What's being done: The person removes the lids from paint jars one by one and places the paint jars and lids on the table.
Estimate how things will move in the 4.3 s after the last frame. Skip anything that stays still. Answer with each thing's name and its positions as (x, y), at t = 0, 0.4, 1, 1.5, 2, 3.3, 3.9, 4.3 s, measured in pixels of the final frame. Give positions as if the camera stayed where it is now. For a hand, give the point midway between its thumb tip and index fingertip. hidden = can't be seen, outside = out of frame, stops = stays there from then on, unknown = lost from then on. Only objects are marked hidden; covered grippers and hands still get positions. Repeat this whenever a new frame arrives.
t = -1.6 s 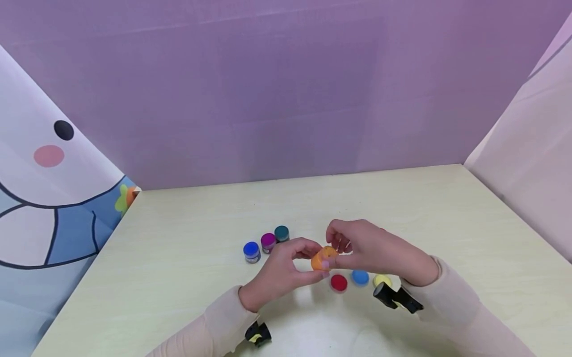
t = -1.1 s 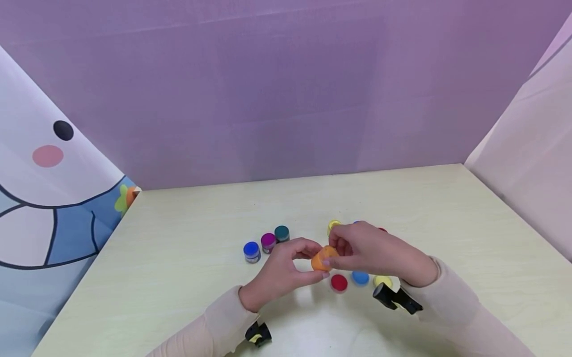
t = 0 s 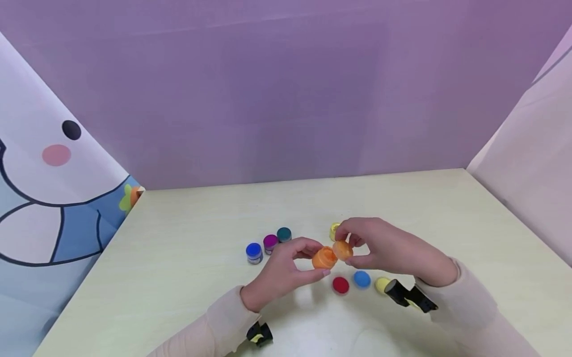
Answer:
orange paint jar: (324, 259) (322, 254) (322, 255) (323, 255) (323, 256) (321, 257) (322, 249) (327, 233)
orange jar lid: (342, 250) (359, 258) (377, 264) (381, 263) (385, 265) hidden hidden (384, 265)
right hand: (340, 255) (357, 263) (376, 268) (378, 269) (381, 270) (318, 260) (318, 254) (321, 238)

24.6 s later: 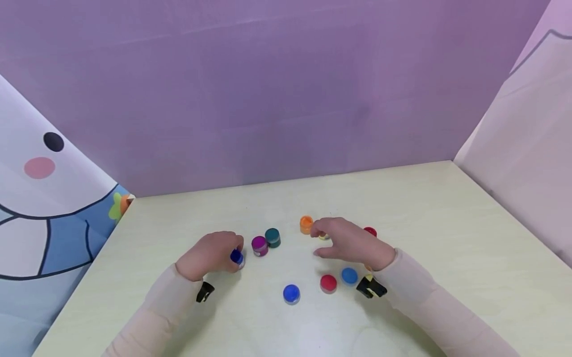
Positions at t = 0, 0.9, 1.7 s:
purple paint jar: (260, 249) (261, 249) (288, 248)
purple jar lid: (259, 243) (259, 242) (281, 243)
left hand: (237, 261) (261, 248) (283, 248)
right hand: (312, 247) (298, 245) (294, 245)

